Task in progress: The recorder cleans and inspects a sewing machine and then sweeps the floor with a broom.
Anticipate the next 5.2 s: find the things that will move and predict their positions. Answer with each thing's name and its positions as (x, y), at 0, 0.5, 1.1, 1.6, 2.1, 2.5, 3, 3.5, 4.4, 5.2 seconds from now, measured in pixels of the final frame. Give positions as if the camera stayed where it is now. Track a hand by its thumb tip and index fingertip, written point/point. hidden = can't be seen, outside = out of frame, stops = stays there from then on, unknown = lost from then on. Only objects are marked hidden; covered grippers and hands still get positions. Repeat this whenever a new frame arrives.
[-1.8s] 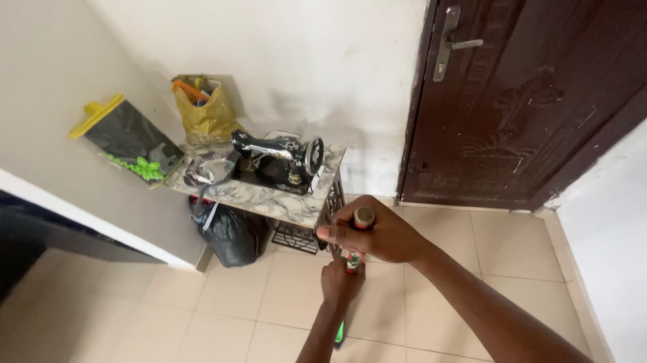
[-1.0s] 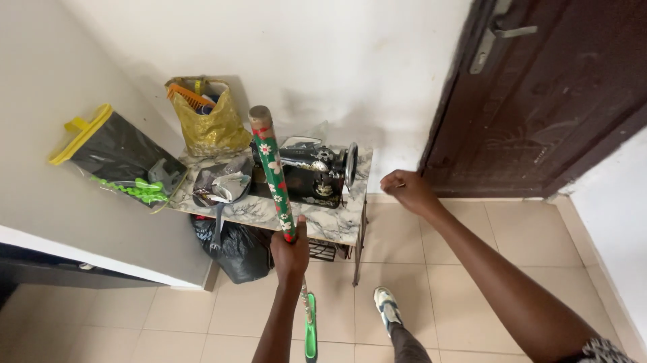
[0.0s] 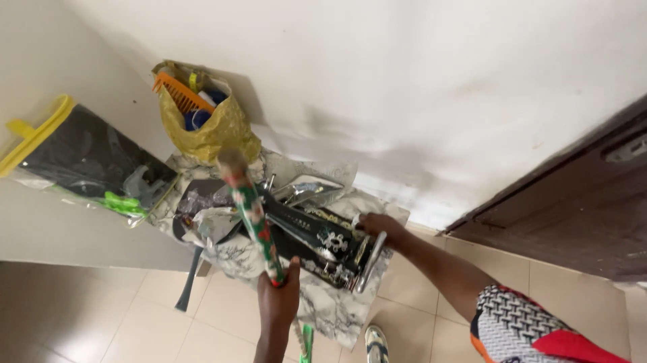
green broom with floral handle: (276, 275) (277, 277) (275, 282) (276, 280) (259, 288) (227, 299) (178, 319) (226, 289) (161, 278) (150, 280)
small white wiping cloth: (359, 220) (357, 212) (354, 203) (389, 218) (388, 253) (361, 281) (259, 262) (377, 318) (325, 289) (247, 235)
left hand: (297, 259)/(292, 284) (294, 264)/(290, 284) (290, 270)/(284, 289) (293, 272)/(287, 293) (281, 280)/(268, 305) (251, 292)/(240, 319) (208, 306)/(204, 331) (244, 282)/(233, 306) (181, 268)/(181, 293) (171, 262)/(174, 287)
right hand: (361, 234)/(354, 230) (356, 213)/(351, 200) (354, 204)/(353, 198) (387, 234)/(387, 230) (379, 278)/(374, 262) (367, 300)/(369, 281) (262, 280)/(259, 260) (364, 330)/(366, 324) (315, 300)/(318, 293) (244, 255)/(245, 246)

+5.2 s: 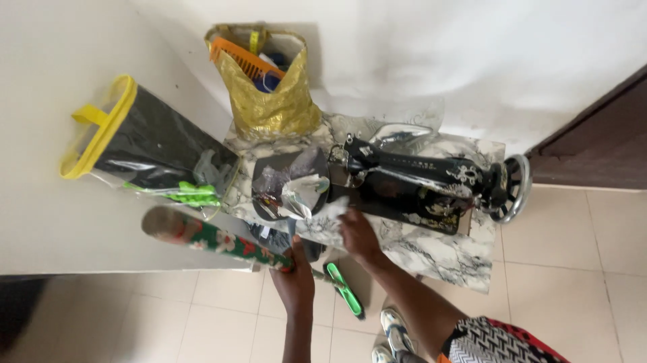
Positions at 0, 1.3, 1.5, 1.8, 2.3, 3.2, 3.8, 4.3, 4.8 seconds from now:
green broom with floral handle: (279, 262) (305, 228) (303, 239) (329, 245) (355, 247) (379, 234) (384, 235) (397, 237) (397, 239)
small white wiping cloth: (338, 208) (409, 225) (478, 246) (462, 239) (471, 240) (484, 238) (488, 249) (488, 225) (479, 243)
left hand: (296, 239)/(305, 266) (330, 222)/(326, 246) (327, 228)/(322, 254) (351, 238)/(340, 267) (376, 237)/(367, 264) (400, 232)/(386, 256) (403, 232)/(387, 254) (416, 234)/(400, 257) (418, 233)/(400, 255)
right hand: (339, 229)/(338, 219) (408, 247)/(400, 232) (458, 261)/(463, 245) (449, 258)/(449, 240) (466, 265)/(465, 242) (476, 273)/(474, 250) (484, 277)/(482, 256) (486, 250)/(481, 235) (478, 248)/(479, 246)

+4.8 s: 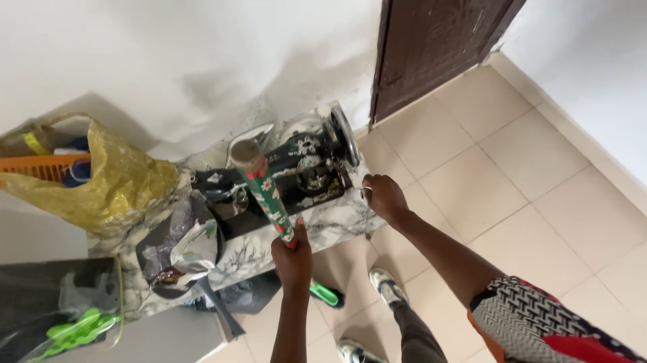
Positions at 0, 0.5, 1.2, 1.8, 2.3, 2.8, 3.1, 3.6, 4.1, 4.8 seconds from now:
green broom with floral handle: (288, 237) (291, 240) (290, 240) (286, 247) (275, 252) (251, 288) (238, 302) (246, 291) (232, 293) (228, 295)
small white wiping cloth: (365, 189) (352, 168) (360, 218) (361, 191) (361, 168) (314, 230) (354, 215) (372, 204) (306, 220) (308, 198)
left hand: (301, 220)/(301, 248) (303, 222)/(306, 249) (303, 225)/(305, 252) (299, 227)/(302, 253) (290, 233)/(292, 261) (266, 265)/(271, 286) (257, 277)/(261, 302) (261, 270)/(266, 294) (246, 269)/(253, 295) (239, 267)/(246, 298)
right hand: (367, 193)/(367, 190) (361, 178)/(356, 176) (370, 232)/(356, 223) (353, 160)/(351, 160) (376, 181)/(361, 173) (325, 246)/(313, 233) (355, 233)/(347, 219) (376, 200)/(370, 188) (308, 235)/(295, 226) (314, 196)/(311, 192)

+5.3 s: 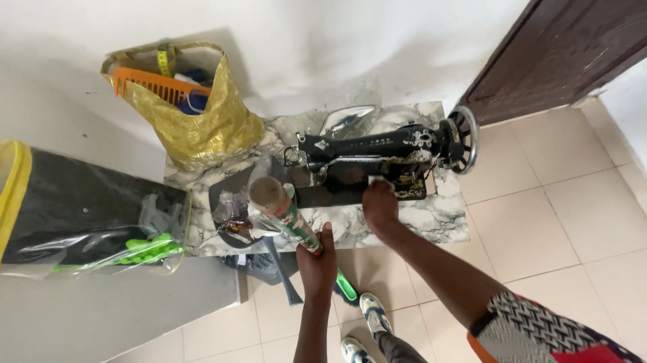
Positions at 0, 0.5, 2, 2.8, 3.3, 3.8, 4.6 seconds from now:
green broom with floral handle: (312, 244) (308, 243) (305, 250) (297, 264) (319, 243) (292, 256) (295, 247)
small white wiping cloth: (376, 182) hidden (378, 181) (390, 180) (398, 180) (380, 186) (352, 196)
left hand: (328, 225)/(327, 252) (325, 222)/(324, 251) (323, 228)/(324, 254) (319, 240)/(320, 264) (336, 227)/(334, 256) (315, 234)/(319, 256) (313, 226)/(312, 253)
right hand: (373, 195)/(378, 186) (364, 165)/(370, 163) (386, 197)/(380, 181) (435, 172)/(432, 165) (406, 187)/(397, 178) (360, 163)/(355, 157) (355, 207)/(347, 201)

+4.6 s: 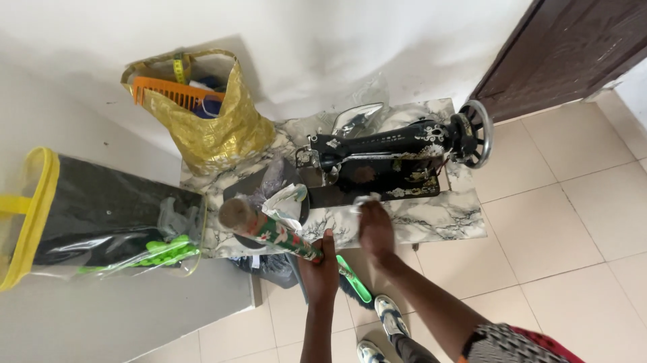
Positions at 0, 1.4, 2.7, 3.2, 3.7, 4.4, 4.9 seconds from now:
green broom with floral handle: (311, 254) (321, 278) (367, 266) (390, 257) (391, 248) (392, 256) (374, 263)
small white wiping cloth: (365, 201) (470, 205) (434, 181) (417, 186) (399, 190) (429, 191) (428, 181)
left hand: (329, 233)/(329, 260) (345, 261)/(347, 280) (382, 239)/(387, 261) (406, 232)/(406, 256) (409, 230)/(407, 256) (410, 236)/(409, 258) (399, 245)/(396, 263)
right hand: (368, 212)/(360, 206) (487, 205)/(470, 203) (437, 176)/(433, 178) (439, 170)/(441, 178) (407, 199)/(399, 197) (435, 191)/(429, 188) (438, 186)/(438, 186)

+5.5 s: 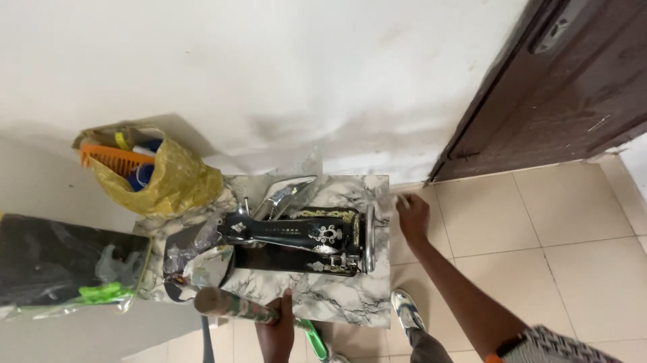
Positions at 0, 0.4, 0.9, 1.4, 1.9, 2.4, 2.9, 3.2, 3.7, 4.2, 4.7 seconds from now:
green broom with floral handle: (267, 316) (296, 303) (300, 303) (311, 293) (298, 309) (283, 340) (283, 362) outside (289, 361) (289, 355) (291, 356)
small white wiping cloth: (402, 201) (339, 204) (355, 215) (374, 234) (392, 251) (393, 278) (373, 283) (380, 282) (377, 274) (392, 282) (366, 283)
left hand: (287, 293)/(293, 313) (312, 284)/(315, 306) (313, 287)/(314, 303) (322, 285)/(321, 303) (313, 306)/(306, 326) (297, 330)/(293, 353) (297, 350)/outside (295, 350)/outside (304, 349)/outside (305, 343)/outside (305, 342)/outside
right hand: (397, 199)/(398, 201) (334, 199)/(329, 196) (370, 253)/(348, 225) (369, 257)/(373, 232) (394, 255)/(394, 252) (393, 277)/(392, 272) (382, 278)/(376, 274) (395, 280)/(395, 273) (386, 280)/(389, 264) (406, 276)/(415, 266) (353, 316)/(357, 285)

